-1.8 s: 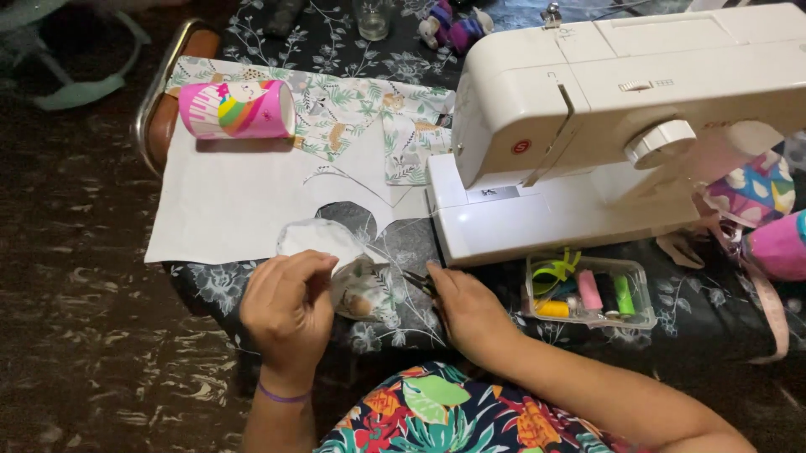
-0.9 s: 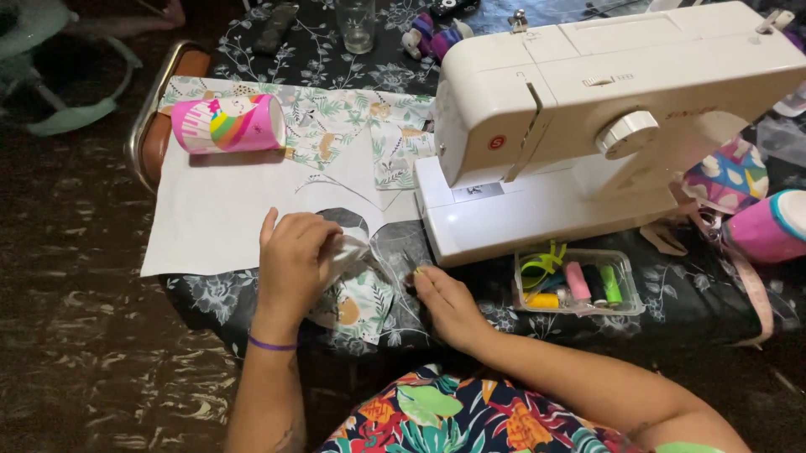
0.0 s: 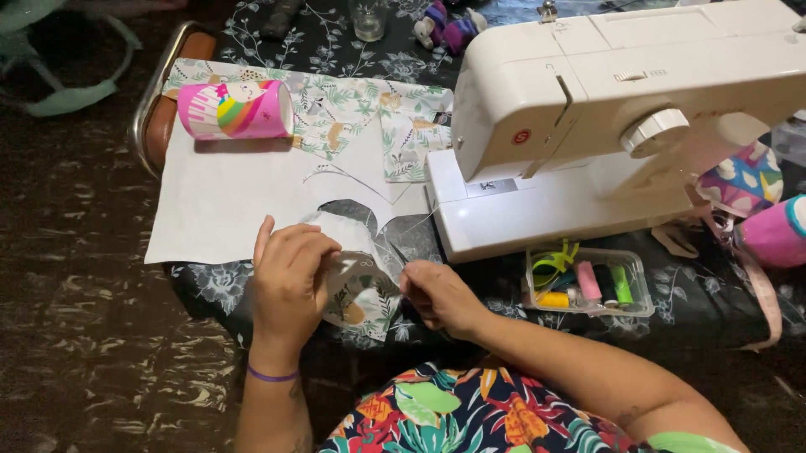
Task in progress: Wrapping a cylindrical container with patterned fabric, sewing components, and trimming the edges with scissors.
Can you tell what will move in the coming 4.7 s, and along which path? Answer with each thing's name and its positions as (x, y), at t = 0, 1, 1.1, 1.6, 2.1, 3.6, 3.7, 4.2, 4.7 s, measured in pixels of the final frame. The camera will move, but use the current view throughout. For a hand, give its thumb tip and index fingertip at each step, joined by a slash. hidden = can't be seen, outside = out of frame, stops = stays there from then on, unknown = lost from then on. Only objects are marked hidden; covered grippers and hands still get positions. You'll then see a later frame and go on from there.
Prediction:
leaf-patterned fabric sleeve: (353, 279) (373, 286) (373, 288) (373, 293) (376, 295) (409, 337) (418, 345) (457, 342) (476, 334)
yellow and black thread snips: (402, 266) (422, 257) (415, 256) (412, 262) (412, 270) hidden hidden hidden hidden
left hand: (338, 250)/(338, 252) (346, 258)/(345, 260) (350, 264)/(350, 264) (353, 270)/(356, 269) (351, 271)/(354, 270) (375, 323)/(389, 309) (389, 329)/(392, 308) (399, 303)/(400, 321) (421, 274)/(429, 292)
right hand: (407, 264)/(402, 291) (431, 260)/(434, 297) (426, 255)/(424, 294) (423, 264)/(429, 304) (427, 274)/(436, 312) (449, 309)/(435, 292) (452, 309)/(444, 301) (484, 305)/(489, 314) (534, 370)/(487, 343)

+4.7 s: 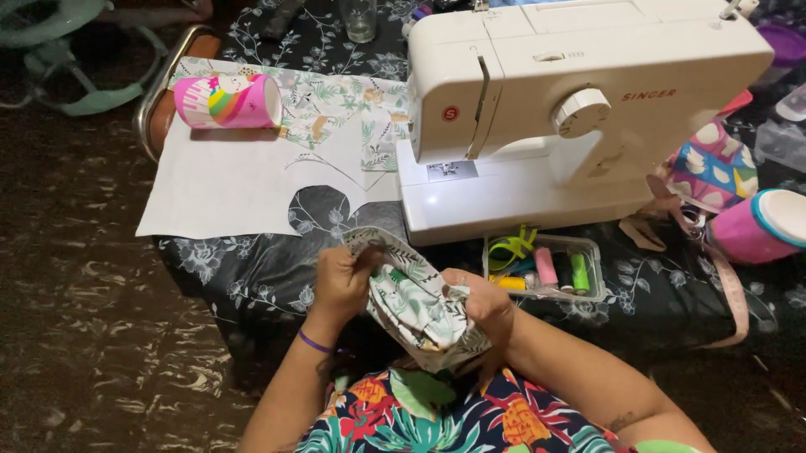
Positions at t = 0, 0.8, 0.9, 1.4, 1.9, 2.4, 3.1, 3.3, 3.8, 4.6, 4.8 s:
leaf-patterned fabric sleeve: (416, 302) (425, 303) (432, 302) (453, 296) (440, 313) (446, 308) (420, 309) (422, 310) (424, 337) (448, 370) (452, 357)
left hand: (373, 248)/(382, 266) (408, 240)/(409, 267) (415, 243)/(415, 269) (433, 259)/(434, 286) (420, 249)/(431, 279) (422, 266)/(427, 279) (394, 330)/(393, 327) (381, 323)/(384, 324) (372, 318)/(381, 325) (428, 419)/(425, 302) (465, 393)/(417, 287)
right hand: (454, 329)/(417, 307) (446, 349)/(435, 338) (456, 345)/(438, 331) (490, 324)/(444, 294) (466, 388)/(425, 338) (486, 316)/(436, 331) (447, 325)/(439, 315) (460, 312)/(462, 321) (484, 339)/(434, 315) (507, 355)/(423, 331) (500, 352)/(429, 321)

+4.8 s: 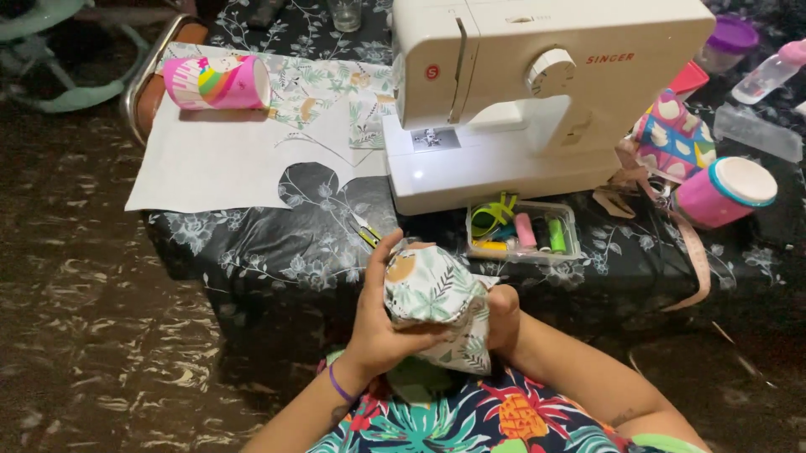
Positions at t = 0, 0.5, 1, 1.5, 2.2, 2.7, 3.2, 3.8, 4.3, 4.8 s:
leaf-patterned fabric sleeve: (438, 305) (450, 277) (446, 306) (447, 305) (446, 308) (424, 250) (296, 191) (278, 251) (262, 252) (300, 198)
pink cartoon cylindrical container: (217, 82) (217, 82) (217, 82) (217, 82) (217, 82) (217, 82) (217, 82) (206, 80) (208, 72) (269, 208)
left hand: (450, 330)/(404, 237) (455, 335)/(440, 284) (432, 273)/(444, 275) (405, 266)/(411, 264) (403, 285)/(400, 316) (314, 296)/(316, 240) (320, 273)/(246, 208) (257, 226)/(223, 229) (242, 221)/(219, 200) (328, 237)/(293, 192)
right hand: (483, 299)/(416, 278) (476, 286)/(440, 256) (467, 322)/(434, 281) (468, 312)/(437, 274) (461, 305)/(437, 292) (410, 302)/(393, 273) (304, 251)/(308, 246) (228, 91)/(224, 10) (224, 96)/(211, 20) (258, 199)/(255, 91)

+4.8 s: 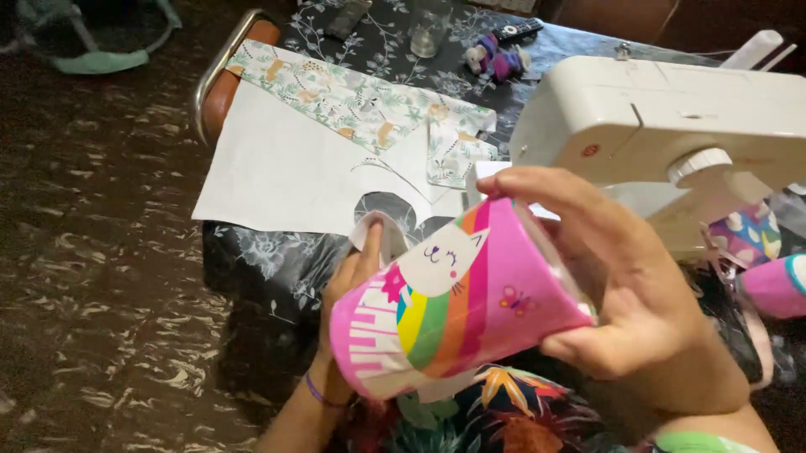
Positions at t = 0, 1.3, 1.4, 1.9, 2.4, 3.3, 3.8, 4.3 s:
leaf-patterned fabric sleeve: (382, 234) (392, 268) (390, 271) (410, 317) (419, 318) (417, 312) (423, 330) (443, 357)
pink cartoon cylindrical container: (460, 296) (426, 257) (420, 254) (400, 267) (404, 272) (413, 268) (406, 273) (427, 298)
left hand: (407, 280)/(373, 226) (430, 317)/(420, 299) (419, 304)/(417, 304) (373, 293)/(368, 294) (400, 313)/(386, 310) (389, 284)/(372, 292) (369, 244)/(360, 252) (396, 251)/(388, 256)
right hand: (546, 332)/(497, 182) (428, 307)/(408, 223) (421, 301)/(400, 229) (434, 312)/(401, 256) (451, 294)/(443, 294) (446, 295)/(444, 295) (451, 301)/(439, 276) (468, 317)/(467, 317)

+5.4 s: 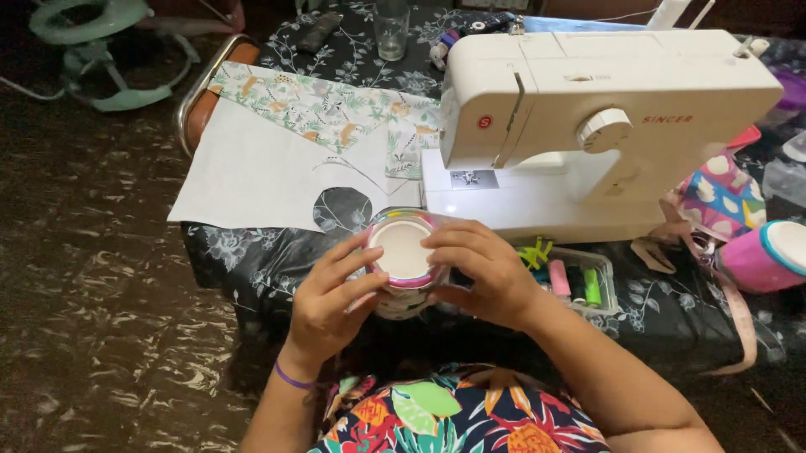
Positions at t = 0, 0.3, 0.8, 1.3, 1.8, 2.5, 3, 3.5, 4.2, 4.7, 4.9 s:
leaf-patterned fabric sleeve: (403, 302) (409, 300) (412, 294) (416, 280) (413, 283) (358, 288) (335, 296) (328, 262) (319, 274) (336, 283) (334, 284)
pink cartoon cylindrical container: (403, 254) (405, 249) (411, 245) (412, 236) (408, 238) (349, 242) (335, 255) (329, 230) (323, 237) (311, 244) (312, 243)
left hand: (393, 291)/(393, 277) (393, 286)/(401, 286) (394, 279)/(388, 276) (385, 262)/(393, 267) (397, 268)/(393, 268) (333, 275)/(335, 270) (366, 323)/(296, 217) (367, 271)/(288, 210) (362, 271)/(284, 209) (328, 270)/(285, 202) (323, 269)/(288, 199)
right hand: (419, 291)/(425, 259) (421, 282)/(436, 252) (443, 278)/(449, 270) (446, 266)/(459, 272) (442, 266)/(457, 273) (372, 306)/(363, 250) (349, 296)/(351, 277) (346, 266)/(343, 243) (329, 271)/(323, 262) (365, 265)/(373, 224) (375, 260)/(377, 228)

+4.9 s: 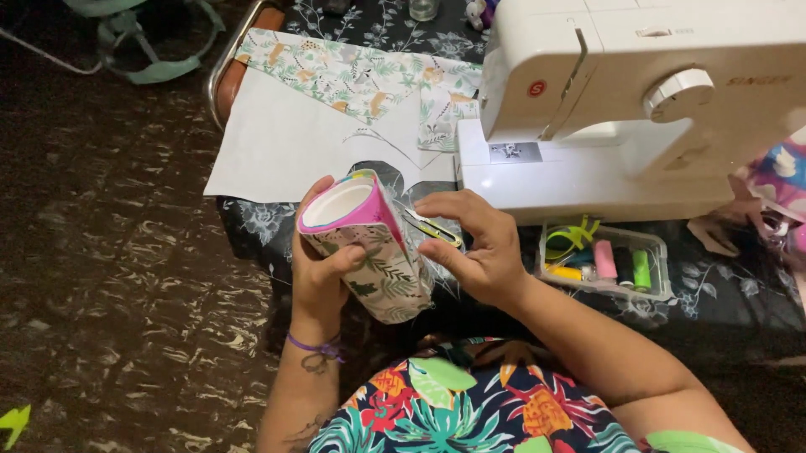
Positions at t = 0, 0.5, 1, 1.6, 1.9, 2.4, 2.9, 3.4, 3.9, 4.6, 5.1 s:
leaf-patterned fabric sleeve: (375, 267) (372, 246) (388, 226) (396, 224) (389, 215) (377, 234) (365, 241) (363, 241) (367, 243) (377, 244) (376, 249)
pink cartoon cylindrical container: (353, 224) (348, 221) (363, 206) (366, 201) (360, 198) (366, 237) (354, 243) (351, 243) (355, 249) (361, 255) (360, 258)
left hand: (365, 252)/(327, 178) (314, 225)/(335, 178) (359, 225)/(338, 167) (384, 252)/(344, 155) (367, 231)/(319, 152) (357, 266)/(324, 225) (341, 260)/(330, 263) (341, 258)/(331, 264) (321, 259)/(315, 237) (354, 281)/(354, 263) (362, 290)/(352, 267)
right hand: (418, 244)/(420, 210) (420, 311)/(414, 246) (415, 291)/(419, 273) (417, 262)/(424, 259) (416, 263)/(428, 257) (421, 264)/(432, 263) (410, 254)/(422, 254) (410, 248)/(421, 249) (417, 251)/(417, 255) (421, 255)/(427, 237) (419, 249)/(430, 248)

